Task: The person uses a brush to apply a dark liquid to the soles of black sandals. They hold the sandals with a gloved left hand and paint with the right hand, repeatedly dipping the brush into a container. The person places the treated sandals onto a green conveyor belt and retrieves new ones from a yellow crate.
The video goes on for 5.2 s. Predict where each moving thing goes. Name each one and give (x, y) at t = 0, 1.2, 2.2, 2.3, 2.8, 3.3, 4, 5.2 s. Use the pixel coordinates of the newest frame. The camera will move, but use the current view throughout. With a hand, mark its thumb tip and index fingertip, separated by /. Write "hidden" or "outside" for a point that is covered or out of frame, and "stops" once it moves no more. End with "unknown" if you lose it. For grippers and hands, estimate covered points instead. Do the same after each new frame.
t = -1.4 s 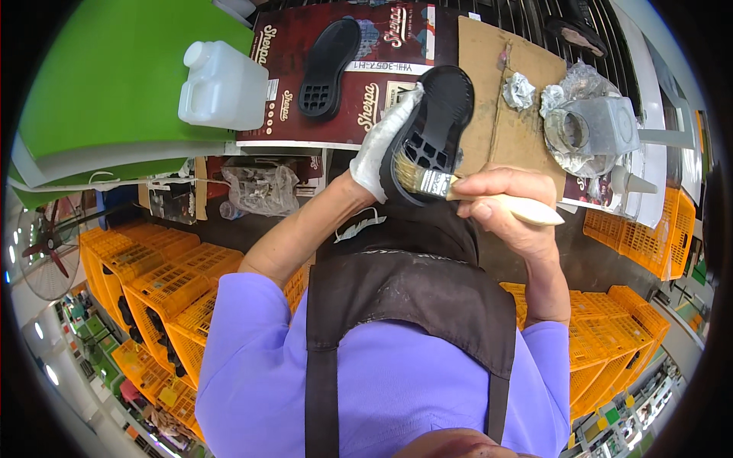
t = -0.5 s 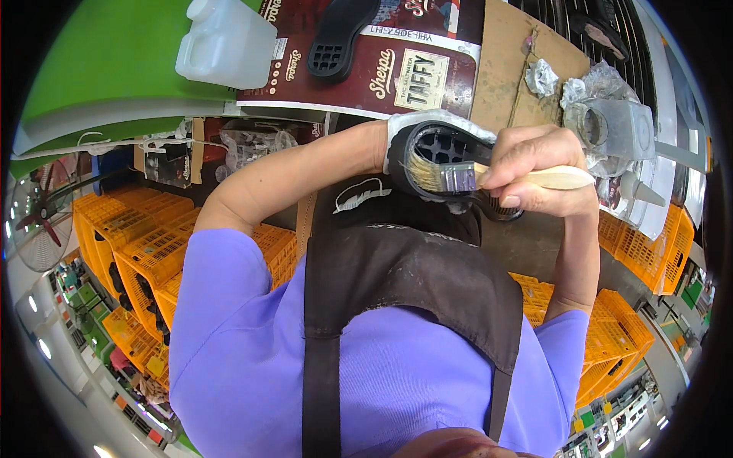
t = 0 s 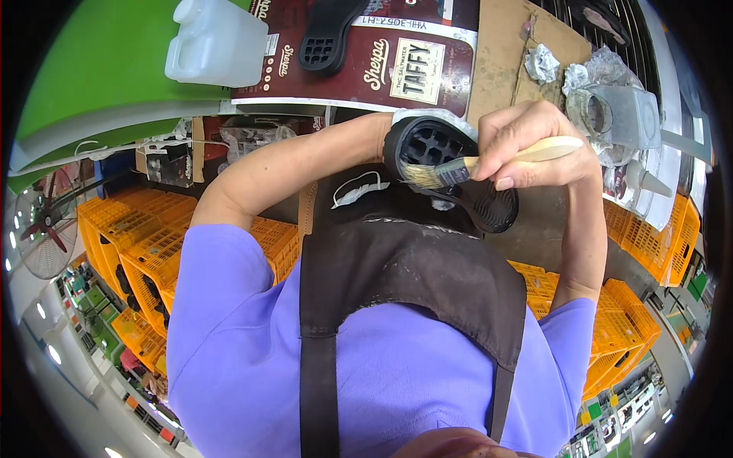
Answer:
black rubber sandal sole: (451, 172) (448, 134) (458, 109) (453, 96) (432, 67) (384, 52) (418, 201) (417, 103)
wooden-handled paintbrush: (487, 165) (544, 138) (546, 121) (530, 139) (516, 169) (527, 155) (527, 92) (497, 129)
left hand: (452, 136)/(464, 152) (423, 79)/(468, 103) (460, 119)/(465, 91) (461, 112)/(461, 72) (444, 80)/(442, 37) (445, 147)/(449, 97) (437, 128)/(448, 125) (364, 68)/(437, 90)
right hand: (501, 188)/(483, 176) (532, 154)/(531, 135) (534, 113)/(530, 113) (514, 129)/(514, 126) (495, 162)/(502, 157) (503, 146)/(511, 148) (503, 64)/(504, 108) (508, 142)/(492, 118)

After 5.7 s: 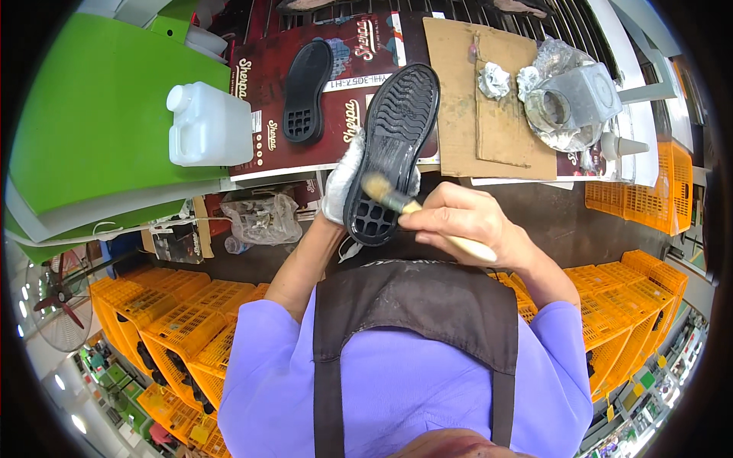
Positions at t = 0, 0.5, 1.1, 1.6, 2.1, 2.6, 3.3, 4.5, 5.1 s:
black rubber sandal sole: (392, 151) (394, 156) (392, 159) (383, 146) (387, 147) (396, 133) hidden hidden hidden
wooden-handled paintbrush: (426, 218) (467, 94) (445, 146) (457, 139) (444, 104) (453, 185) (566, 178) hidden hidden
left hand: (347, 135)/(402, 138) (359, 135)/(408, 133) (351, 133)/(400, 136) (348, 127)/(394, 125) (354, 136)/(399, 137) (363, 118)/(408, 114) unknown
right hand: (426, 232)/(412, 216) (454, 98)/(452, 91) (449, 164)/(431, 151) (441, 152)/(432, 148) (433, 106)/(430, 113) (453, 194)/(441, 179) (571, 182)/(564, 169) unknown

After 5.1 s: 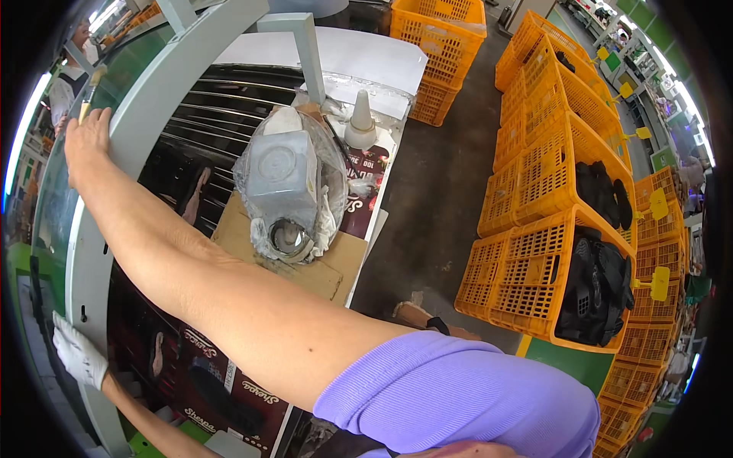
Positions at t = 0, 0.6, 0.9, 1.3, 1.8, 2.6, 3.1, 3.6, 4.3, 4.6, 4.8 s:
wooden-handled paintbrush: (87, 103) (85, 107) (82, 112) (81, 110) (82, 113) (73, 128) (81, 116) stops
right hand: (80, 156)/(84, 124) (76, 164)/(81, 132) (81, 166)/(87, 135) (77, 161)/(84, 129) (74, 160)/(82, 129) (71, 153)/(82, 123) (67, 147)/(81, 125) (64, 145)/(81, 127) stops

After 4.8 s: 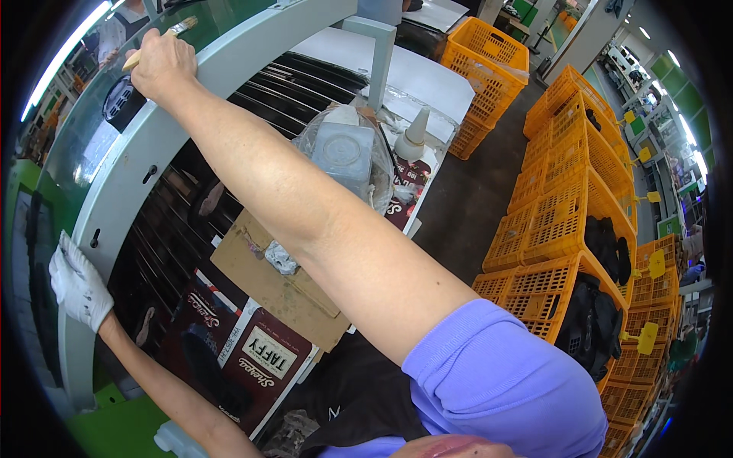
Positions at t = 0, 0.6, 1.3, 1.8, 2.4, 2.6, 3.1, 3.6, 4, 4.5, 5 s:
left hand: (68, 242)/(60, 236) (68, 241)/(61, 236) (69, 242)/(61, 237) (69, 243)/(61, 238) (69, 242)/(61, 237) (69, 243)/(61, 237) (70, 239)/(65, 242) (70, 234)/(67, 245) (62, 181)/(52, 187) (70, 186)/(65, 185) (66, 187)/(63, 191)

